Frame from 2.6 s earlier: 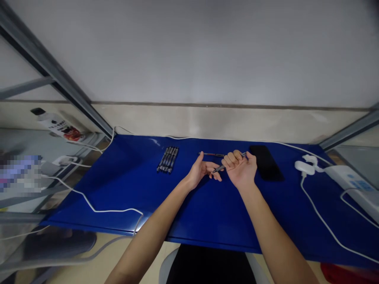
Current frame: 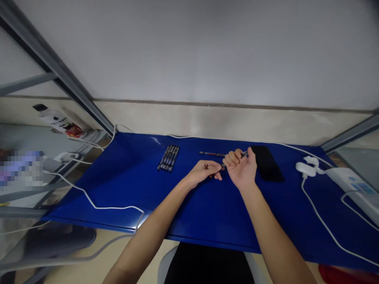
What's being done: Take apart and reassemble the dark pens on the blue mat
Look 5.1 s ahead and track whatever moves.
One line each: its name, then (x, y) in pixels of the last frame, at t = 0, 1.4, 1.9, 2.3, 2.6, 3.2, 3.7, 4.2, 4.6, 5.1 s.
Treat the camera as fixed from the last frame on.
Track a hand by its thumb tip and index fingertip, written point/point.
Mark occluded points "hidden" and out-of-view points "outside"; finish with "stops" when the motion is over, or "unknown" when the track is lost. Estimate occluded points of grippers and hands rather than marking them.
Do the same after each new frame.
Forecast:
dark pen: (229, 163) (179, 155) (179, 156) (178, 157) (177, 158) stops
left hand: (221, 164)/(224, 170) (182, 149)/(180, 150) (181, 152)/(179, 151) (178, 151)/(179, 151) (179, 150)/(179, 149) (206, 158)/(209, 155) (209, 160)/(206, 162) (207, 157)/(204, 161) (207, 157)/(204, 162) (208, 159)/(207, 161)
right hand: (249, 147)/(241, 159) (214, 159)/(218, 169) (213, 161)/(218, 170) (216, 159)/(215, 158) (219, 160)/(217, 155) (218, 158)/(215, 165) (213, 163)/(211, 167) (211, 161)/(209, 161) (213, 160)/(213, 159) (215, 160)/(214, 151)

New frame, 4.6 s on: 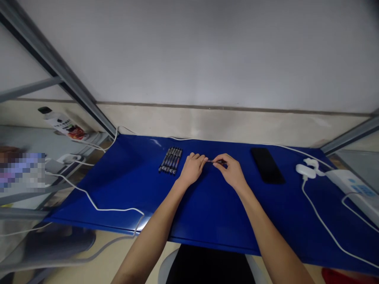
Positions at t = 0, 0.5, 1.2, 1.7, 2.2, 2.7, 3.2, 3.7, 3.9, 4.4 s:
dark pen with red ink: (210, 161) (211, 161) (212, 162) (211, 162) (198, 159) (198, 159) (199, 160) (197, 160) stops
dark pen grip tip: (220, 162) (220, 161) (222, 162) (220, 162) (226, 160) (233, 159) (235, 158) (238, 157) stops
left hand: (207, 159)/(204, 164) (209, 161)/(208, 163) (210, 163)/(210, 163) (212, 163)/(212, 163) (204, 158)/(203, 162) (203, 157)/(203, 162) (206, 157)/(203, 163) (204, 155)/(201, 163) stops
right hand: (214, 162)/(214, 161) (216, 162)/(215, 153) (218, 161)/(215, 154) (216, 163)/(214, 153) (229, 154)/(225, 153) (233, 159)/(233, 158) (228, 153)/(221, 161) (218, 159)/(217, 160) (221, 156)/(220, 165) (221, 156)/(220, 164)

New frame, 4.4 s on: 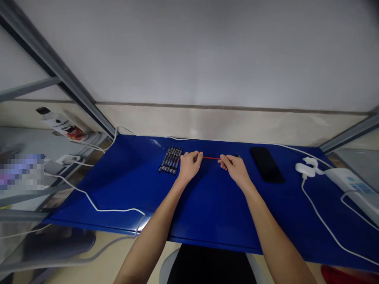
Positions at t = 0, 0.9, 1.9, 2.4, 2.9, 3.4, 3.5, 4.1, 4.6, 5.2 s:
left hand: (202, 153)/(198, 163) (202, 152)/(198, 163) (201, 152)/(197, 162) (199, 152)/(196, 162) (201, 152)/(199, 162) (201, 152)/(198, 162) (201, 152)/(197, 162) (200, 152)/(198, 162) (208, 159)/(205, 166) (206, 156)/(203, 164)
right hand: (221, 156)/(220, 163) (220, 157)/(220, 159) (221, 156)/(220, 162) (218, 159)/(218, 157) (221, 155)/(222, 166) (222, 155)/(220, 163) (220, 157)/(219, 160) (222, 156)/(219, 162) (218, 158)/(217, 166) (236, 159)/(238, 159)

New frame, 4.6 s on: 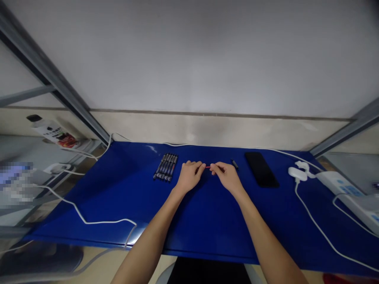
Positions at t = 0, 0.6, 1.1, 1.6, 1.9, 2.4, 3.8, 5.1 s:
dark pen with red ink: (197, 167) (195, 165) (194, 164) (203, 166) (209, 168) (207, 167) (210, 167) (210, 163)
dark pen grip tip: (235, 164) (232, 165) (220, 159) (213, 164) (214, 169) (212, 167) hidden hidden
left hand: (203, 164)/(200, 172) (201, 162)/(198, 170) (200, 162)/(197, 169) (204, 164)/(202, 168) (208, 169)/(210, 168) (206, 166)/(205, 170) (208, 169)/(207, 169) (208, 164)/(206, 164)
right hand: (213, 164)/(212, 172) (231, 164)/(233, 164) (223, 158)/(221, 157) (212, 165)/(211, 163) (213, 163)/(215, 176) (211, 165)/(212, 174) (212, 163)/(214, 175) (226, 155)/(223, 157)

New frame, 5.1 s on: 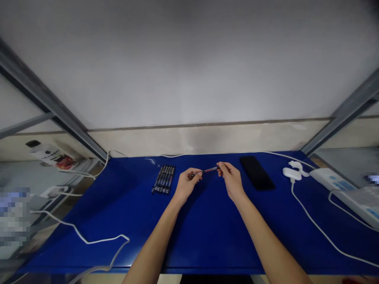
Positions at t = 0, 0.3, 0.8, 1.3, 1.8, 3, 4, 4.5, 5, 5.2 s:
dark pen with red ink: (206, 171) (216, 179) (223, 182) (224, 182) (224, 181) (224, 180) (224, 180) (223, 180) (222, 178) (221, 178)
left hand: (203, 173)/(202, 173) (216, 183)/(213, 184) (210, 175)/(217, 186) (205, 172)/(217, 186) (205, 172)/(217, 186) (203, 172)/(216, 186) (205, 173)/(216, 185) (205, 172)/(216, 185) (204, 172)/(215, 183) (207, 174)/(215, 183)
right hand: (220, 162)/(217, 164) (234, 159)/(225, 170) (235, 165)/(235, 177) (238, 164)/(236, 178) (238, 165)/(236, 177) (237, 165)/(235, 177) (236, 167)/(235, 177) (236, 167)/(235, 177) (235, 165)/(234, 176) (235, 164)/(233, 175)

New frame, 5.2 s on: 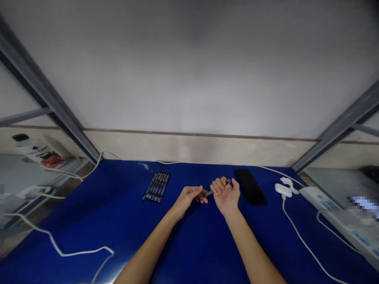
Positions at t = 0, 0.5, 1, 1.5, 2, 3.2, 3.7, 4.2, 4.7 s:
dark pen: (164, 188) (164, 188) (164, 188) hidden hidden (203, 203) (199, 200) (195, 203) hidden
dark pen with red ink: (215, 189) (207, 184) (187, 185) (174, 183) hidden (202, 206) (198, 204) (194, 206) hidden
bunch of dark pens: (155, 187) (155, 187) (155, 187) (155, 187) (158, 185) (204, 196) (200, 192) (195, 195) (201, 200)
left hand: (202, 184)/(209, 194) (200, 183)/(200, 186) (189, 176)/(190, 177) (174, 179)/(172, 179) (169, 178)/(158, 172) (192, 184)/(194, 174) (174, 175)/(188, 171) (191, 182)/(190, 176) (196, 189)/(198, 182)
right hand: (230, 176)/(227, 187) (225, 172)/(217, 177) (188, 198)/(191, 206) (194, 191)/(198, 201) (195, 192)/(199, 201) (219, 175)/(210, 175) (219, 175)/(209, 175) (198, 189)/(197, 178) (201, 187)/(198, 178)

